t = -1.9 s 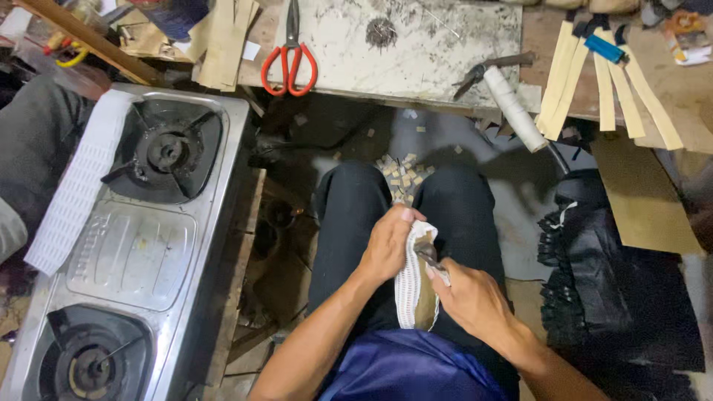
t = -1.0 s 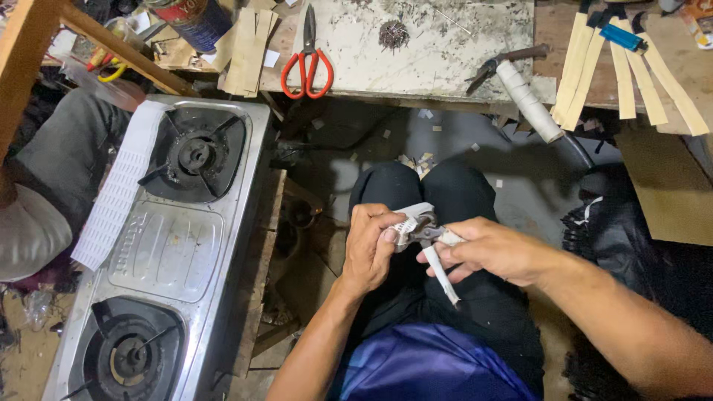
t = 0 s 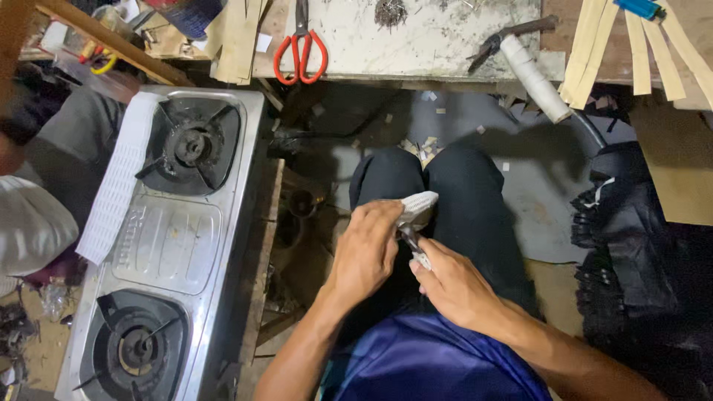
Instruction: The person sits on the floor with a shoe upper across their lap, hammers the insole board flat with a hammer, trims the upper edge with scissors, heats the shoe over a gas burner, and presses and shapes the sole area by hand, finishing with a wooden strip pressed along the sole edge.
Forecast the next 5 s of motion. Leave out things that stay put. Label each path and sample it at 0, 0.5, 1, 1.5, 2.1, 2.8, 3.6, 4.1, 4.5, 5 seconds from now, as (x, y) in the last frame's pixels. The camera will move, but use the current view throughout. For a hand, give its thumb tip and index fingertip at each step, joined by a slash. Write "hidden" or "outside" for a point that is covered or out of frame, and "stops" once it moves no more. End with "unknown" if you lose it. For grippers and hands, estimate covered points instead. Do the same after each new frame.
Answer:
white knit shoe on a wooden last: (414, 208) (400, 211) (436, 196) (438, 196) (435, 190) (441, 193) (444, 194) (447, 191) (448, 190) (435, 192)
pliers with white wrapped handles: (414, 246) (434, 291) (439, 278) hidden hidden hidden hidden hidden hidden hidden
hammer with white wrapped handle: (528, 70) (528, 70) (528, 70) (528, 70) (544, 157) (477, 255) (496, 266) (490, 284) (485, 271) (563, 300)
left hand: (390, 230)/(398, 204) (353, 217)/(362, 197) (395, 233)/(388, 188) (402, 228)/(399, 198) (399, 225)/(385, 183) (404, 229)/(385, 182) (405, 225)/(389, 185) (410, 222)/(391, 180) (409, 221)/(392, 181) (401, 218)/(381, 179)
right hand: (415, 269)/(409, 238) (450, 306)/(434, 275) (448, 297)/(433, 267) (493, 172)/(492, 146) (503, 181)/(508, 171) (446, 266)/(449, 219) (459, 278)/(455, 242) (442, 276)/(449, 255) (445, 263)/(449, 231) (506, 287)/(505, 257)

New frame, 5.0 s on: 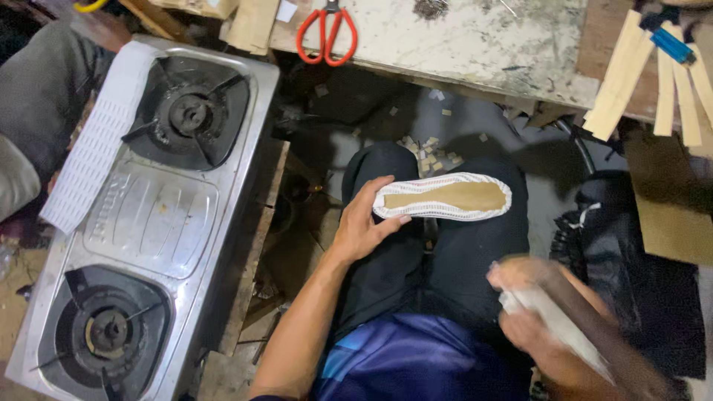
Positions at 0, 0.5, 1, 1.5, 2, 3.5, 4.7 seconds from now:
white knit shoe on a wooden last: (443, 198) (438, 206) (435, 211) (437, 246) (449, 218) (466, 272) (466, 272)
hammer with white wrapped handle: (563, 323) (520, 244) (703, 346) (552, 288) (542, 274) (600, 70) (600, 70)
white strap with buckle: hidden hidden hidden hidden hidden (692, 91) (452, 291)
left hand: (405, 220)/(390, 178) (398, 228)/(384, 190) (394, 238)/(383, 202) (395, 265)/(391, 222) (408, 250)/(430, 202) (433, 287)/(433, 250) (418, 271)/(423, 285)
right hand: (514, 308)/(516, 277) (491, 250)/(512, 225) (626, 361)/(667, 311) (513, 308)/(527, 292) (510, 297)/(526, 284) (688, 123)/(688, 132) (496, 323)/(483, 328)

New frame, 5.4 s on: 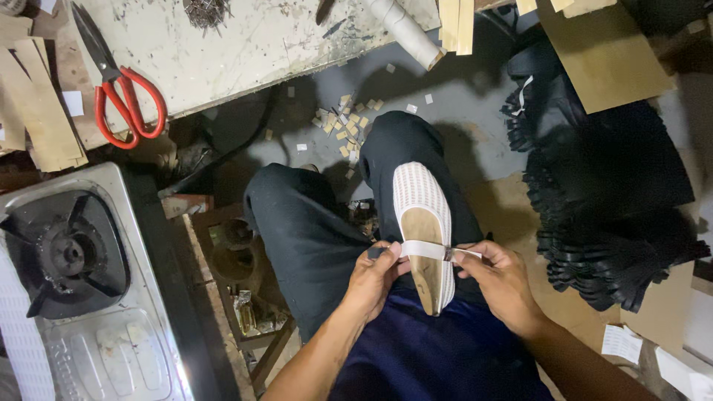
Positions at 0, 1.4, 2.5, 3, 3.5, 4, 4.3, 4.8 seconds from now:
white knit shoe on a wooden last: (424, 234) (326, 321) (374, 210) (383, 209) (350, 198) (355, 195) (342, 220) (356, 202)
white strap with buckle: (424, 251) (391, 344) (390, 233) (398, 233) (324, 230) (334, 227) (344, 226) (347, 224)
left hand: (394, 247)/(397, 252) (345, 299)/(371, 312) (369, 242)/(368, 248) (375, 243)/(360, 233) (344, 239)/(309, 196) (352, 232)/(323, 191) (364, 235)/(333, 195) (361, 237)/(334, 194)
right hand: (458, 256)/(457, 254) (395, 354)/(389, 309) (403, 252)/(401, 215) (414, 242)/(421, 215) (393, 230)/(388, 212) (340, 236)/(338, 226) (341, 217)/(340, 210) (356, 233)/(351, 217)

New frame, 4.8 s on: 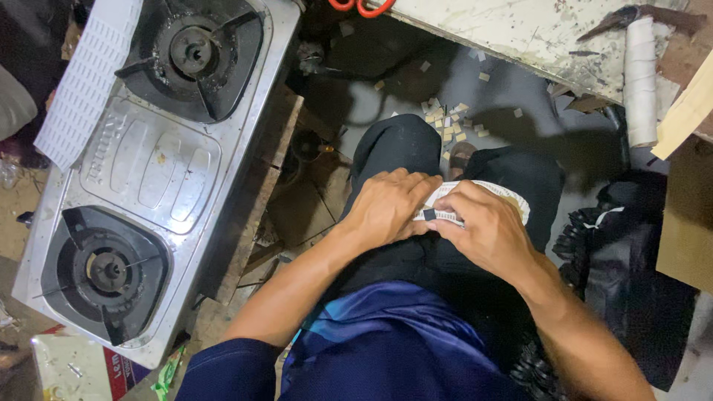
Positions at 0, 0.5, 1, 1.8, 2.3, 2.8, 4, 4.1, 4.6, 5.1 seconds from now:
white knit shoe on a wooden last: (462, 202) (488, 206) (454, 205) (463, 181) (488, 183) (467, 183) (460, 181) (461, 181) (474, 180) (464, 178)
white strap with buckle: (430, 212) (424, 219) (432, 206) (444, 187) (440, 189) (447, 189) (451, 183) (452, 183) (453, 175) (453, 175)
left hand: (426, 230)/(438, 180) (431, 232)/(443, 183) (435, 236)/(442, 189) (439, 204)/(449, 160) (441, 204)/(455, 161) (445, 206)/(457, 163) (445, 199)/(458, 154) stops
right hand: (435, 225)/(443, 209) (429, 215)/(436, 210) (433, 211)/(446, 172) (466, 198)/(467, 183) (447, 199)/(454, 192) (457, 190)/(463, 184) (460, 193)/(456, 176) (462, 192)/(459, 175) (458, 200)/(456, 189) (460, 195)/(458, 187)

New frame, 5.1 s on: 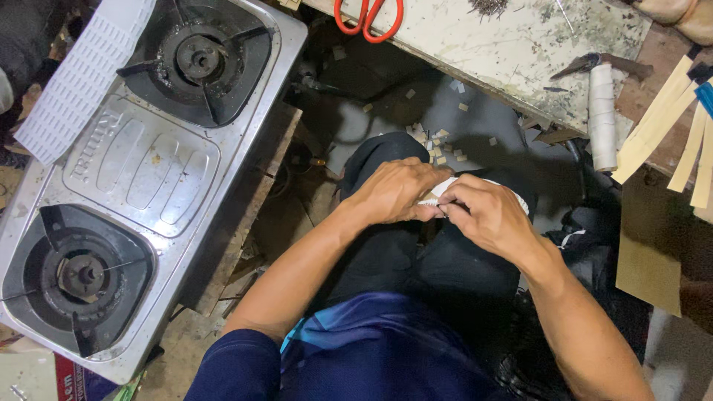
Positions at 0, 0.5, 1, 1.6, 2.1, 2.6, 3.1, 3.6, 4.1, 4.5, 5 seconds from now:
white knit shoe on a wooden last: (451, 193) (468, 198) (448, 206) (467, 202) (461, 196) (467, 200) (465, 202) (464, 206) (445, 211) stops
hammer with white wrapped handle: (602, 107) (602, 107) (602, 107) (594, 96) (537, 203) (453, 229) (462, 227) (504, 256) (477, 274) (486, 267) (481, 269)
white strap with buckle: (441, 189) hidden hidden (426, 192) (422, 189) (421, 193) (421, 197) (420, 201) stops
left hand: (431, 214)/(449, 171) (431, 211)/(449, 172) (437, 222)/(444, 185) (429, 211)/(440, 172) (427, 208)/(439, 169) (423, 209)/(436, 174) (426, 213)/(433, 174) (424, 220)/(432, 172) (367, 127)/(365, 115) outside outside
right hand: (448, 208)/(446, 201) (437, 205)/(436, 199) (436, 205)/(454, 191) (563, 128)/(597, 109) (498, 220)/(522, 198) (446, 258)/(458, 236) (451, 259)/(464, 251) (472, 278)/(475, 274) (459, 283)/(481, 265) (460, 275)/(480, 261) (459, 269)/(478, 256)

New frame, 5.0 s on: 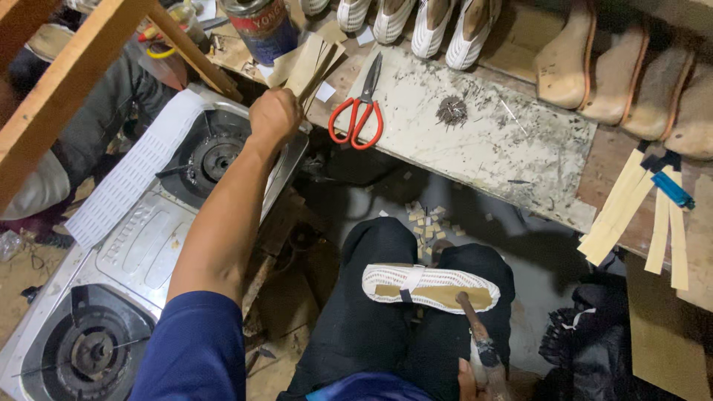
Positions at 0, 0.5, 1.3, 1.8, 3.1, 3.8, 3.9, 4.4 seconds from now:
hammer with white wrapped handle: (482, 351) (526, 348) (555, 282) (533, 271) outside (528, 334) outside (490, 287)
white strap with buckle: (411, 282) (411, 282) (411, 282) (411, 282) (411, 282) (411, 282) (411, 282) (427, 274)
tan cardboard strip: (305, 69) (406, 234) (445, 280) (442, 278) (437, 275) (437, 278) (439, 277) hidden
left hand: (299, 98)/(290, 101) (349, 236)/(349, 232) (382, 255)/(393, 240) (395, 264)/(394, 241) (396, 262)/(394, 248) (393, 260)/(392, 247) (391, 258)/(392, 248) (390, 260)/(394, 263)
right hand: (463, 349)/(481, 335) (482, 357)/(502, 343) (512, 294)/(530, 280) (494, 285)/(509, 273) (473, 370)/(478, 355) (501, 360)/(517, 340) outside/(547, 377) (474, 309)/(488, 294)

